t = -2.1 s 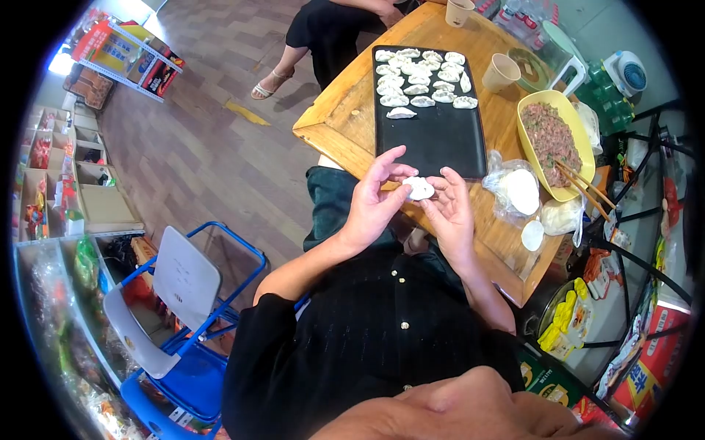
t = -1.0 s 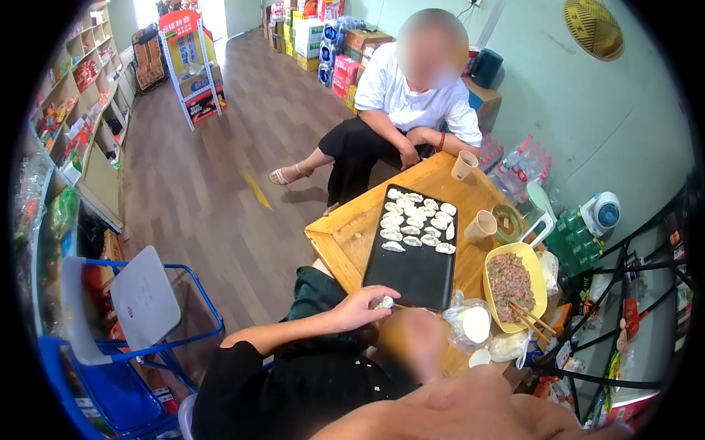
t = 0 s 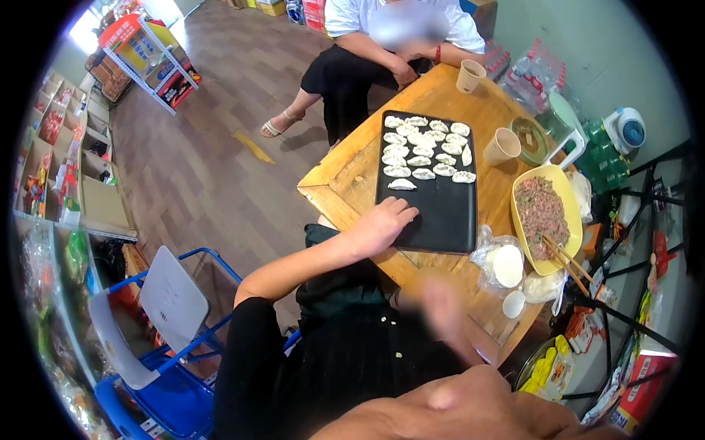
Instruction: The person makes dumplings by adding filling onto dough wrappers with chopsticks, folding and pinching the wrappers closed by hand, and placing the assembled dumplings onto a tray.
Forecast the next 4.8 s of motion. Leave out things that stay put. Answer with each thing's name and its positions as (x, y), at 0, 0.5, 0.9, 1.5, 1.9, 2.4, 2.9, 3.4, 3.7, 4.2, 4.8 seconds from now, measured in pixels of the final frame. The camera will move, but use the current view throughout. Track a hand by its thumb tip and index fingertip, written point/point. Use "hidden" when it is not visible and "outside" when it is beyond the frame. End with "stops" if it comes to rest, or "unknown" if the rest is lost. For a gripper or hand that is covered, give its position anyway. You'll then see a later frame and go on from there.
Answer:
left hand: (403, 225)/(414, 214) (431, 207)/(443, 198) (432, 195)/(442, 187) (404, 189)/(416, 175) (403, 190)/(413, 180) (434, 197)/(439, 183) (430, 201)/(437, 193) (429, 196)/(438, 188) (430, 197)/(440, 183) (426, 203)/(437, 192) (432, 194)/(432, 188)

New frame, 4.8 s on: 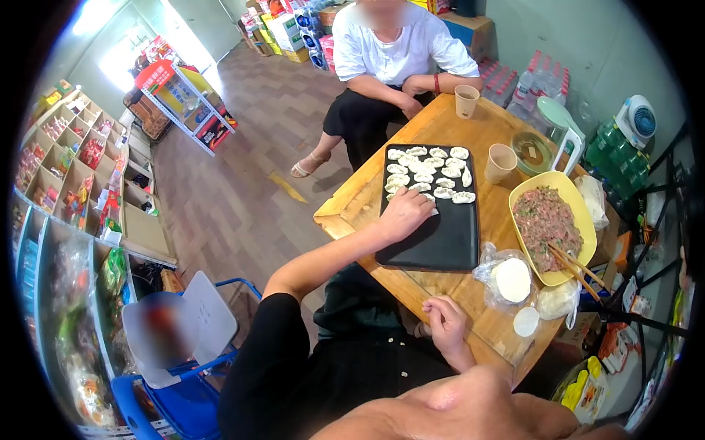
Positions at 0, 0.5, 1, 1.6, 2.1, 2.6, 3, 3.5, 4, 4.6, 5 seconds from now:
round dough wrapper: (512, 279) (512, 279) (512, 279) (512, 279) (519, 277) (501, 272) (457, 284) (420, 324) (438, 316) (442, 317) (443, 323)
pair of wooden chopsticks: (576, 269) (576, 269) (576, 269) (576, 269) (576, 269) (576, 269) (576, 269) (576, 269) (576, 269) (592, 261) (580, 248)
left hand: (430, 215)/(429, 210) (432, 218)/(434, 210) (451, 293)/(451, 290) (510, 305)/(513, 300) (522, 303)/(528, 288) (508, 269)/(505, 272) (451, 274)/(451, 279) (406, 322)/(443, 308) (438, 310)/(459, 309) (446, 312)/(464, 311) (448, 316)/(462, 316)
right hand: (435, 306)/(428, 303) (435, 306)/(429, 302) (434, 312)/(431, 310) (426, 348)/(426, 345) (402, 348)/(401, 344) (403, 336)/(397, 330) (465, 314)/(463, 281) (421, 326)/(422, 317) (569, 295)/(576, 286) (594, 256)/(593, 249) (575, 241)/(578, 232)

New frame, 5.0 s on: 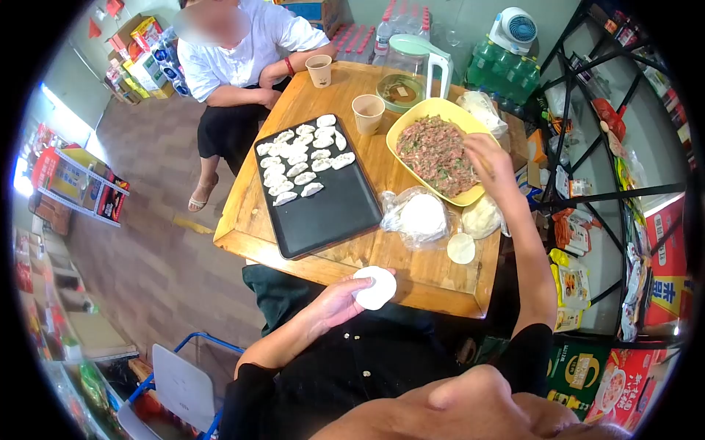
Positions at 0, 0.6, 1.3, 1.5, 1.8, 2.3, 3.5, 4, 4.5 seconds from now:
round dough wrapper: (374, 287) (370, 283) (372, 292) (374, 291) (373, 292) (372, 289) (391, 255) (388, 259) hidden
pair of wooden chopsticks: (481, 157) (507, 146) (497, 164) (491, 158) (499, 169) (491, 166) (473, 270) (512, 190) (491, 168)
left hand: (372, 278)/(388, 272) (367, 281)/(378, 272) (369, 289)/(388, 279) (371, 289)/(391, 278) (370, 289)/(390, 278) (365, 281)/(391, 273) (355, 224)/(404, 233) (359, 228)/(408, 239) unknown
right hand: (472, 152)/(471, 143) (511, 143)/(509, 138) (496, 162)/(493, 156) (489, 155)/(486, 150) (502, 165)/(498, 161) (500, 161)/(493, 155) (502, 288)/(495, 268) (526, 189)/(519, 182) (497, 166)/(496, 155)

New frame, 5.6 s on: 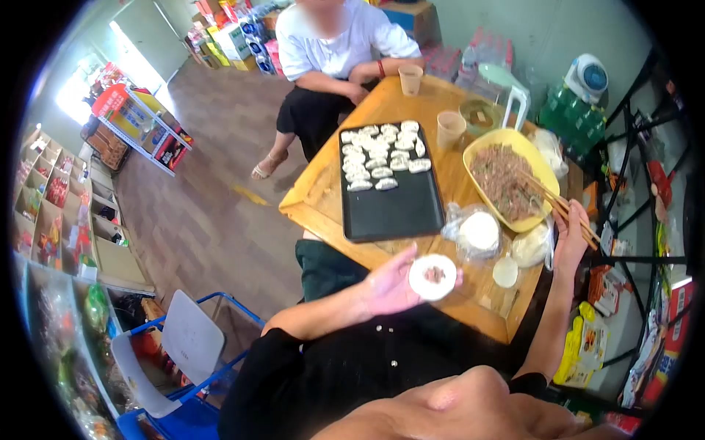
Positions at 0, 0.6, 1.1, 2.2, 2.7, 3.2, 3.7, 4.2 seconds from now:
round dough wrapper: (433, 276) (433, 258) (429, 262) (419, 271) (427, 276) (425, 283) stops
pair of wooden chopsticks: (560, 208) (503, 280) (506, 287) (506, 260) (569, 203) (565, 207) (549, 198) (551, 195)
left hand: (416, 241)/(454, 260) (408, 222)/(448, 238) (404, 226)/(445, 242) (398, 231)/(445, 255) (412, 244)/(449, 264) (411, 254)/(444, 273) stops
right hand: (574, 209)/(570, 200) (528, 292)/(525, 276) (524, 309)/(519, 288) (527, 262)/(536, 235) (576, 201)/(572, 194) (568, 200)/(567, 195) (554, 195)/(552, 191) (558, 189)/(556, 186)

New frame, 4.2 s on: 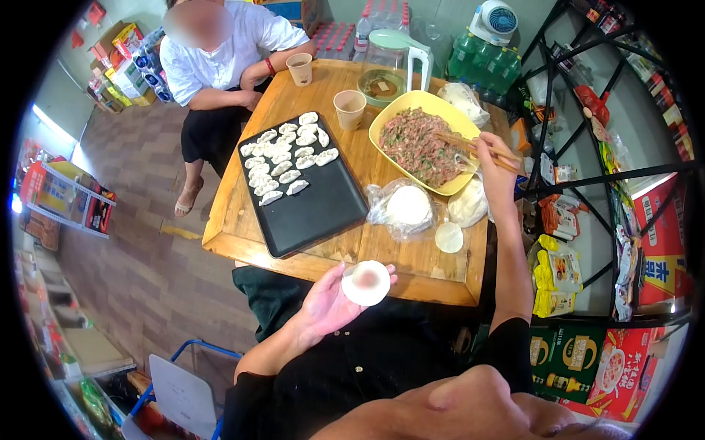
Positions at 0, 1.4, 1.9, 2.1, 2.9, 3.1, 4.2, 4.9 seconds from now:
round dough wrapper: (366, 283) (365, 283) (366, 282) (359, 258) (353, 247) (349, 247) (341, 253) (352, 276)
pair of wooden chopsticks: (477, 150) (479, 152) (476, 155) (488, 164) (429, 239) (422, 239) (423, 249) (466, 155)
left hand: (343, 261)/(383, 264) (342, 263)/(382, 264) (339, 262)/(382, 263) (330, 233)/(376, 238) (324, 224)/(367, 221) (320, 226)/(361, 224) (308, 229)/(356, 226) (321, 250)/(373, 249)
right hand: (482, 142)/(480, 139) (477, 146)/(476, 140) (470, 149)/(470, 142) (493, 158)/(487, 151) (454, 231)/(441, 223) (441, 233)/(431, 227) (444, 258)/(436, 238) (462, 149)/(459, 144)

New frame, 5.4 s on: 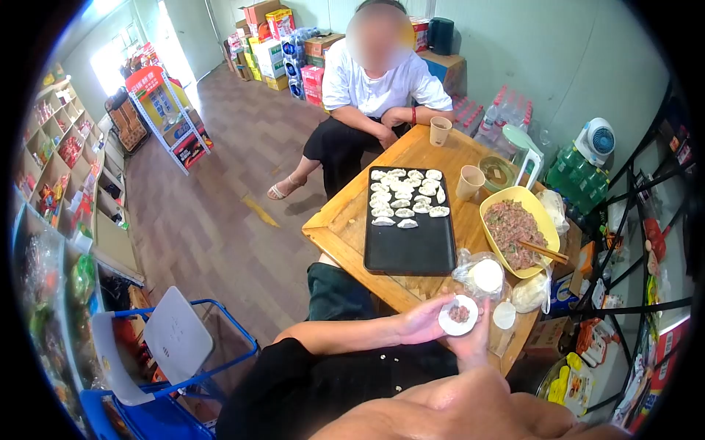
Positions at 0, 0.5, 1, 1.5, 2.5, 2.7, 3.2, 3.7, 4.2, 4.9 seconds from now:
round dough wrapper: (458, 315) (454, 316) (449, 307) (447, 303) (476, 277) (477, 272) (470, 270) (471, 271) (472, 272) (474, 276)
left hand: (451, 298)/(473, 302) (453, 310)/(466, 306) (450, 312)/(456, 289) (428, 268)/(445, 257) (479, 198)/(466, 185) (486, 192)/(473, 183) (478, 264)/(479, 252) (462, 277)/(467, 255) (467, 247)/(473, 234) (483, 192)/(474, 182)
right hand: (490, 297)/(459, 288) (482, 304)/(456, 294) (479, 303)/(446, 292) (484, 293)/(451, 284) (509, 263)/(477, 257) (509, 260)/(476, 253) (502, 258)/(470, 252) (504, 259)/(470, 253) (503, 258)/(469, 254) (507, 264)/(470, 259)

